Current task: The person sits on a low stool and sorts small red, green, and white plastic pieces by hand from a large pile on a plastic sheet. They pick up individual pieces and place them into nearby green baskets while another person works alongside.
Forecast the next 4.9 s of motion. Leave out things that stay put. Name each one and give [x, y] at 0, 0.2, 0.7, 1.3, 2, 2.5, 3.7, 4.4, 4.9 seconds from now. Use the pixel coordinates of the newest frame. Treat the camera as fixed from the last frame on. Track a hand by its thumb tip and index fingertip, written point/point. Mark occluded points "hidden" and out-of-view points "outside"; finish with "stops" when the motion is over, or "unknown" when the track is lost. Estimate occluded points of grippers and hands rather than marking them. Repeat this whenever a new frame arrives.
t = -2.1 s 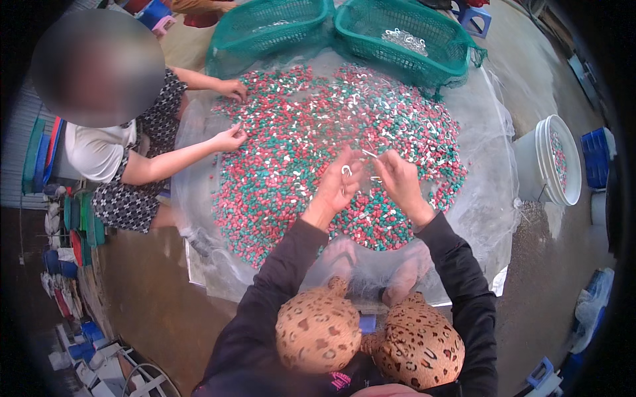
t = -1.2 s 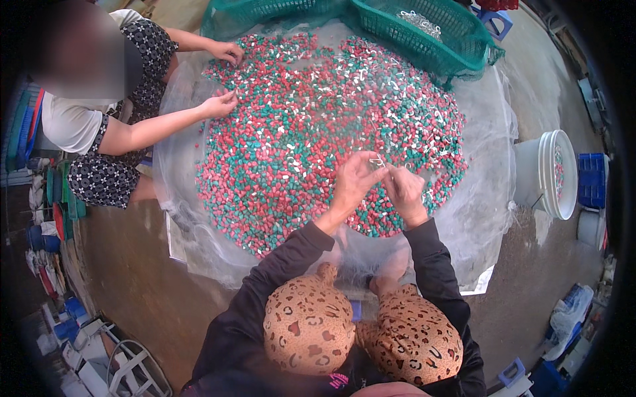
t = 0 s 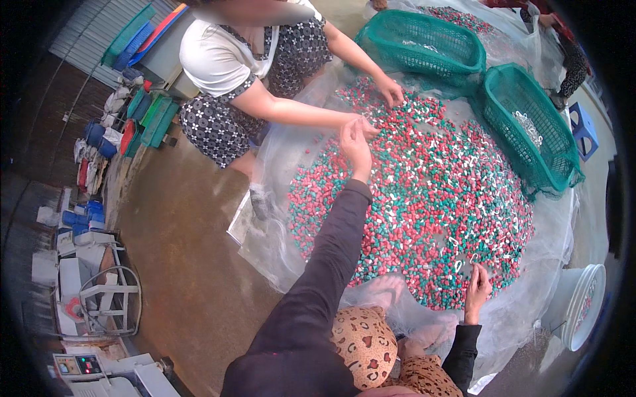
small white hook: [412, 166] [399, 150] [367, 114] hidden hidden hidden hidden hidden hidden
bunch of white hooks: hidden hidden hidden [466, 297] [470, 294] [474, 299] [475, 314] hidden hidden
left hand: [358, 121]/[357, 121] [357, 120]/[356, 120] [361, 119]/[360, 118] [368, 140]/[368, 149] [453, 235]/[455, 231] [442, 237]/[448, 233] [476, 240]/[475, 251] [452, 243]/[456, 242] [445, 247]/[451, 243]
right hand: [476, 268]/[475, 264] [479, 274]/[477, 269] [476, 274]/[475, 269] [488, 280]/[473, 265] [494, 288]/[480, 270] [503, 303]/[491, 274] [481, 304]/[479, 303] [456, 279]/[458, 274] [448, 283]/[453, 276]

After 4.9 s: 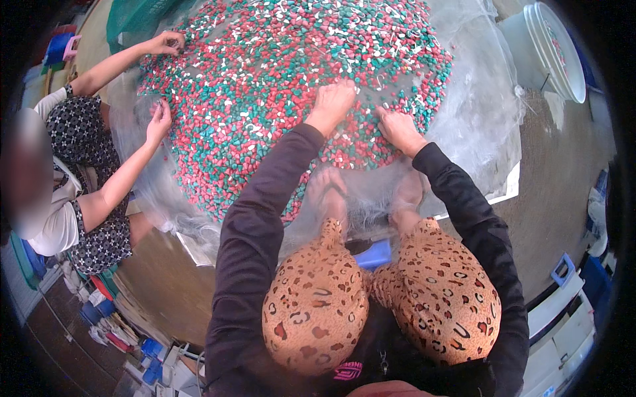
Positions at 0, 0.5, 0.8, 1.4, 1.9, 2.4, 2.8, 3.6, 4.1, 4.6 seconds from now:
bunch of white hooks: hidden hidden hidden [386, 95] [457, 107] [457, 120] hidden hidden [446, 94] [402, 107]
few white hooks: hidden [303, 90] [298, 84] [309, 87] [379, 84] hidden hidden hidden hidden hidden
left hand: [345, 97]/[346, 88] [309, 70]/[312, 70] [295, 72]/[306, 64] [313, 84]/[325, 74] [389, 88]/[388, 86] [369, 99]/[363, 94] [371, 79]/[361, 76] [315, 94]/[316, 97] [323, 41]/[322, 40] [322, 82]/[312, 81]
right hand: [383, 123]/[381, 113] [383, 123]/[380, 107] [377, 120]/[378, 112] [383, 103]/[385, 91] [461, 92]/[458, 99] [453, 96]/[444, 99] [412, 98]/[413, 94] [415, 100]/[418, 97] [454, 80]/[449, 80] [408, 87]/[386, 76]

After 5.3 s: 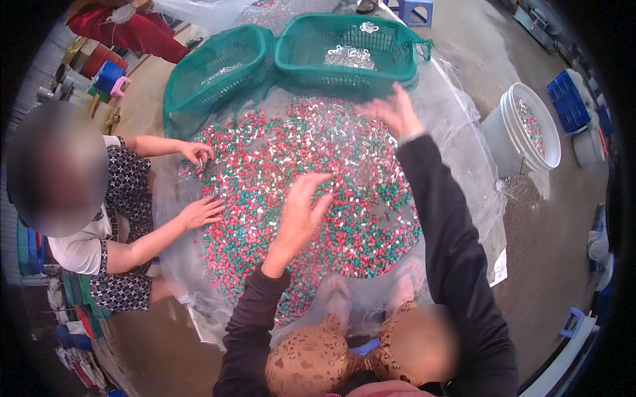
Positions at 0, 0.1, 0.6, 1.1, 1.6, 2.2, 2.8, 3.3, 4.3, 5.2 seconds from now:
bunch of white hooks: hidden hidden hidden [391, 223] [390, 219] [379, 211] [390, 210] [388, 207] [388, 216] [396, 196]
few white hooks: hidden hidden hidden hidden hidden [335, 204] [346, 208] [357, 213] hidden hidden
left hand: [329, 198]/[329, 177] [355, 202]/[359, 178] [366, 214]/[378, 199] [341, 215]/[341, 212] [343, 216]/[346, 209] [340, 207]/[340, 204] [367, 213]/[360, 208] [358, 218]/[360, 217] [376, 212]/[377, 210] [381, 216]/[376, 217]
right hand: [393, 85]/[377, 92] [386, 127]/[392, 119] [389, 217]/[386, 189] [386, 214]/[384, 208] [382, 208]/[378, 209] [384, 212]/[379, 203] [387, 210]/[382, 208] [393, 206]/[388, 205] [396, 212]/[389, 210] [403, 194]/[399, 191]

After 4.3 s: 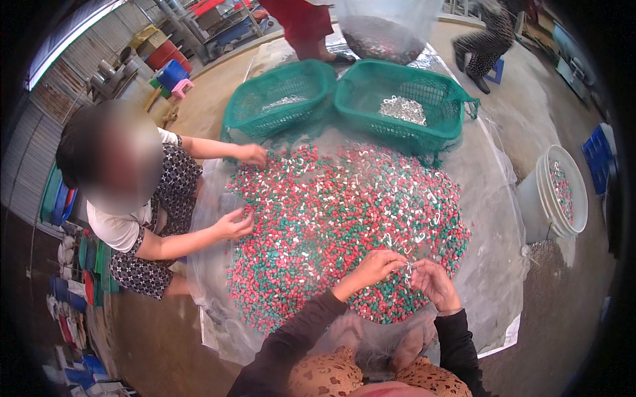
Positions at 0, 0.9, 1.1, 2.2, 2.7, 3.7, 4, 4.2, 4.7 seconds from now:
bunch of white hooks: [413, 270] [424, 252] [418, 267] [426, 257] [429, 266] [436, 283] [436, 279] [435, 277] [434, 271]
few white hooks: hidden hidden [374, 265] hidden [370, 264] [368, 259] [365, 258] [364, 258] [360, 256]
left hand: [403, 264]/[404, 262] [407, 268]/[402, 269] [377, 249]/[383, 254] [390, 255]/[391, 255] [376, 259]/[385, 258] [376, 239]/[374, 250] [388, 262]/[381, 261] [387, 264]/[382, 261] [370, 238]/[372, 245]
right hand: [421, 267]/[416, 264] [431, 251]/[428, 247] [426, 259]/[421, 258] [434, 255]/[429, 249] [410, 280]/[411, 278] [430, 273]/[424, 271] [414, 276]/[418, 276] [407, 279]/[412, 276] [433, 267]/[427, 260]

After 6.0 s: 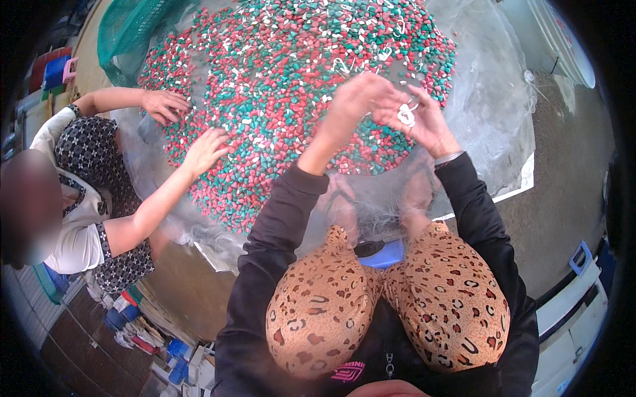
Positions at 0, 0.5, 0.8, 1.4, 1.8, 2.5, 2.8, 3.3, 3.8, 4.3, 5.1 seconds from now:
bunch of white hooks: [406, 115] [442, 100] [442, 101] [441, 105] [438, 109] [400, 110] [385, 111] [396, 104] [407, 106] [420, 108] [423, 117]
left hand: [378, 87]/[392, 92] [380, 142]/[385, 136] [295, 101]/[299, 92] [351, 105]/[342, 96] [302, 100]/[303, 90] [311, 99]/[309, 100] [273, 102]/[279, 109] [344, 108]/[343, 100] [331, 104]/[334, 107] [363, 113]/[351, 110] [419, 106]/[420, 99]
right hand: [413, 85]/[387, 88] [443, 81]/[426, 73] [444, 80]/[429, 76] [438, 76]/[436, 89] [435, 79]/[422, 79] [350, 96]/[352, 90] [369, 115]/[364, 113] [378, 109]/[382, 96] [375, 110]/[382, 104] [418, 93]/[407, 87] [427, 89]/[410, 87]

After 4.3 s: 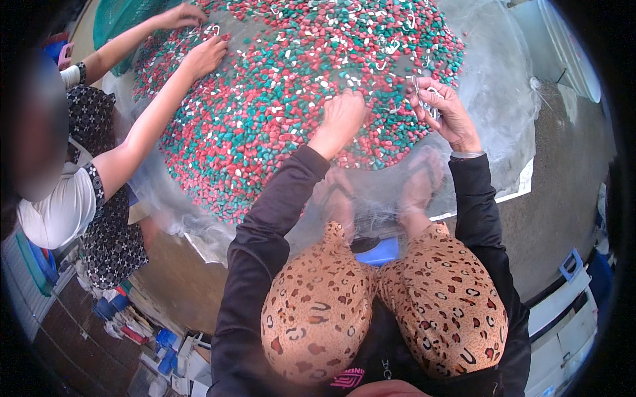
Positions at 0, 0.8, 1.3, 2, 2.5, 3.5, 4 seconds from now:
bunch of white hooks: [427, 105] [428, 114] [466, 104] [460, 111] [454, 111] [402, 107] [395, 112]
left hand: [366, 106]/[354, 102] [428, 104]/[430, 96] [384, 108]/[386, 101] [297, 91]/[301, 73] [379, 82]/[393, 63] [331, 99]/[332, 96] [327, 97]/[333, 95]
right hand: [427, 90]/[415, 83] [434, 86]/[418, 83] [473, 87]/[456, 72] [462, 80]/[452, 86] [455, 79]/[444, 101] [391, 107]/[388, 98] [381, 112]/[380, 103]

